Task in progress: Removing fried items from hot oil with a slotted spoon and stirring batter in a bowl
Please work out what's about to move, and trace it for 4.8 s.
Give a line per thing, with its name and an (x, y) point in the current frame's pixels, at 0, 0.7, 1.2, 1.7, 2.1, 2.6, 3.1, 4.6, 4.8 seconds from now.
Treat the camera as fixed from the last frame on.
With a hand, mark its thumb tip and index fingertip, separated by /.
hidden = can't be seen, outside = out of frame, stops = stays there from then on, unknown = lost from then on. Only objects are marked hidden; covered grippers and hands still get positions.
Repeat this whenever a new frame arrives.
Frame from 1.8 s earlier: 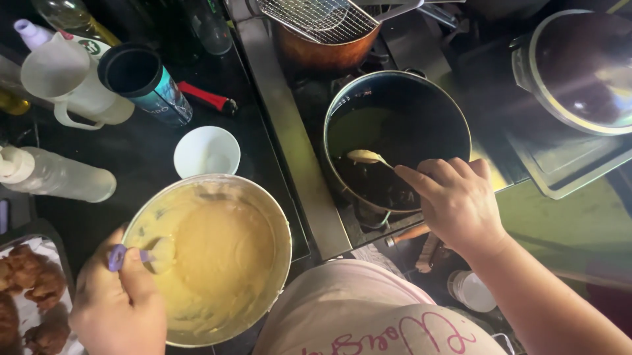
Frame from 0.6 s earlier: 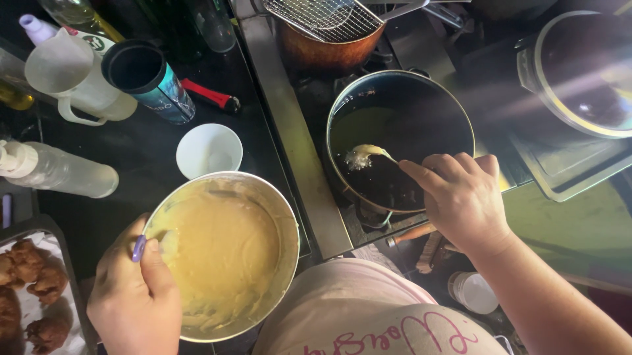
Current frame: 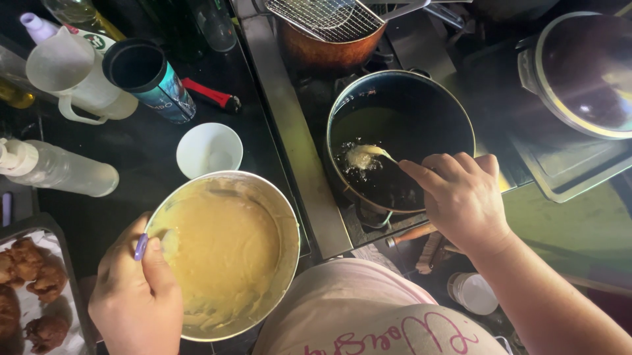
metal spoon with dark blue handle: (393, 161) (395, 159) (398, 157) (408, 151) (412, 148) (416, 145) (416, 142) (272, 261) (266, 281)
spoon with purple handle: (148, 246) (149, 244) (150, 244) (150, 244) (151, 244) (152, 244) (153, 243) (176, 234) (182, 235)
left hand: (145, 240)/(146, 223) (147, 240)/(147, 222) (147, 239)/(148, 221) (147, 239)/(149, 220) (149, 239)/(149, 221) (151, 237)/(151, 221) (151, 238)/(152, 221) (168, 241)/(168, 212) (173, 241)/(174, 214)
right hand: (444, 183)/(404, 166) (445, 180)/(405, 164) (446, 176)/(408, 160) (440, 166)/(419, 153) (443, 166)/(423, 150) (436, 168)/(427, 149) (442, 164)/(432, 150) (308, 257)/(278, 257) (300, 273)/(271, 279)

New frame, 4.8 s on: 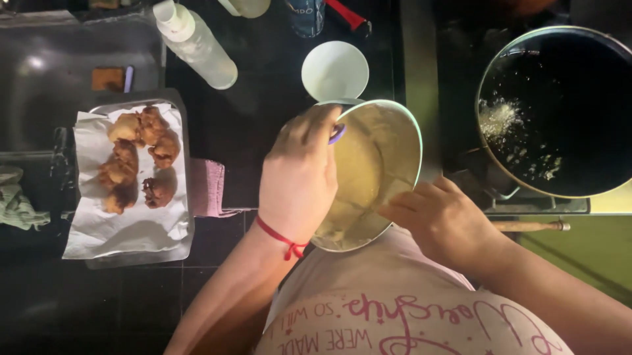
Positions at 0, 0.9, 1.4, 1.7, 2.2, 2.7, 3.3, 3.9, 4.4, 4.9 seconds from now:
metal bowl of batter: (363, 176) (357, 176) (359, 177) (364, 180) (366, 179) (369, 177) (368, 175) (366, 184) (316, 179) (324, 173)
metal spoon with dark blue handle: (373, 210) (373, 226) (365, 236) (371, 236) (392, 225) (397, 219) (396, 215) (379, 207) (397, 211) (394, 207)
spoon with purple handle: (337, 134) (336, 131) (338, 130) (339, 133) (329, 126) (331, 124) (332, 125) (327, 137) (267, 152) (278, 147)
left hand: (324, 138)/(338, 111) (323, 136)/(337, 108) (324, 135)/(338, 110) (329, 140)/(342, 110) (325, 129)/(337, 104) (328, 128)/(339, 103) (332, 125)/(338, 101) (328, 136)/(335, 111) (257, 142)/(253, 130) (268, 140)/(271, 126)
right hand: (411, 214)/(380, 210) (399, 239)/(385, 228) (392, 249)/(376, 239) (404, 253)/(385, 242) (421, 247)/(405, 228) (423, 236)/(405, 223) (424, 237)/(412, 219) (405, 229)/(396, 219) (419, 230)/(402, 214) (415, 224)/(400, 210)

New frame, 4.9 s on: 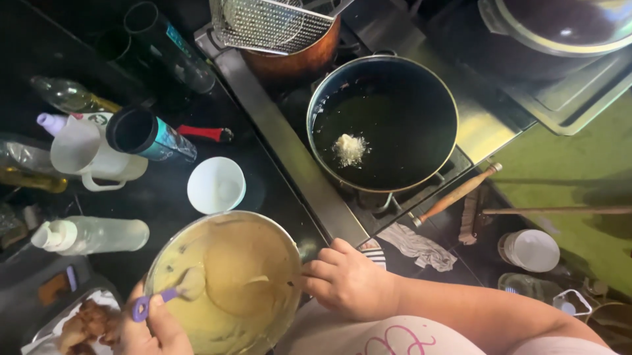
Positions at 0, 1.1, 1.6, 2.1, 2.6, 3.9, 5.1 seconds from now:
metal bowl of batter: (223, 286) (242, 283) (242, 285) (249, 287) (251, 284) (241, 288) (220, 278)
metal spoon with dark blue handle: (286, 282) (280, 250) (266, 251) (266, 290) (271, 309) (300, 313) (228, 304)
spoon with purple handle: (166, 295) (176, 288) (174, 292) (191, 285) (194, 280) (178, 286) (148, 303)
left hand: (149, 297)/(151, 282) (171, 287)/(167, 264) (172, 288)/(165, 268) (185, 285)/(176, 266) (187, 289)/(177, 265) (173, 287)/(164, 268) (137, 301)/(132, 285)
right hand: (311, 285)/(295, 280) (307, 252)/(280, 255) (300, 257)/(286, 256) (288, 288)/(273, 291) (309, 293)/(275, 302) (326, 311)/(310, 302) (266, 301)/(241, 304)

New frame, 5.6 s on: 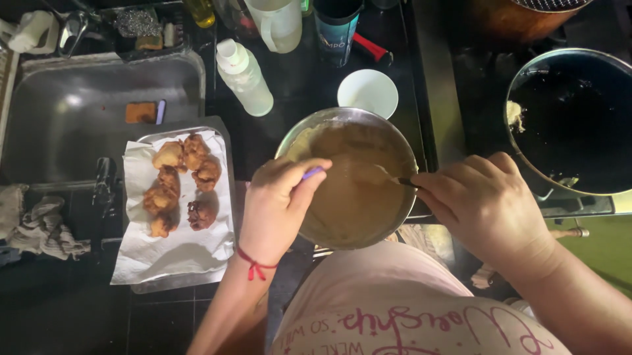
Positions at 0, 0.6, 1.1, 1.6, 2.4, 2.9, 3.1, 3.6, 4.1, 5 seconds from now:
metal spoon with dark blue handle: (399, 180) (387, 172) (370, 178) (379, 166) (371, 153) hidden hidden hidden (317, 143) (317, 143)
spoon with purple handle: (313, 174) (314, 193) (322, 190) (303, 183) (308, 168) (312, 187) (307, 186) (325, 184) (379, 184) (365, 208)
left hand: (318, 172)/(326, 165) (315, 198)/(314, 185) (317, 194)/(315, 185) (273, 192)/(284, 185) (307, 174)/(311, 166) (315, 187)/(322, 180) (309, 187)/(317, 183) (320, 186)/(318, 175) (367, 200)/(365, 174) (284, 187)/(273, 154)
right hand: (420, 187)/(419, 179) (389, 172)/(397, 171) (366, 178)/(373, 168) (395, 170)/(402, 163) (399, 148)/(384, 148) (335, 161)/(319, 148) (326, 143)/(314, 132) (340, 146)/(323, 125) (365, 195)/(364, 182) (420, 213)/(401, 214)

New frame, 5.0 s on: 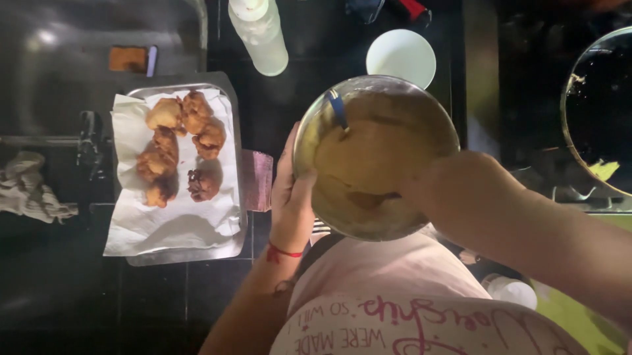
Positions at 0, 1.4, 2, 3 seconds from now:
metal spoon with dark blue handle: (342, 118) (342, 118) (335, 128) (395, 192)
spoon with purple handle: (393, 195) hidden (320, 177) (342, 191)
left hand: (311, 169)/(299, 129) (362, 184)/(352, 159) (329, 171)/(323, 184) (349, 176)/(337, 189)
right hand: (457, 208)/(435, 206) (356, 179)/(356, 188) (354, 136)/(357, 139) (440, 195)/(433, 219)

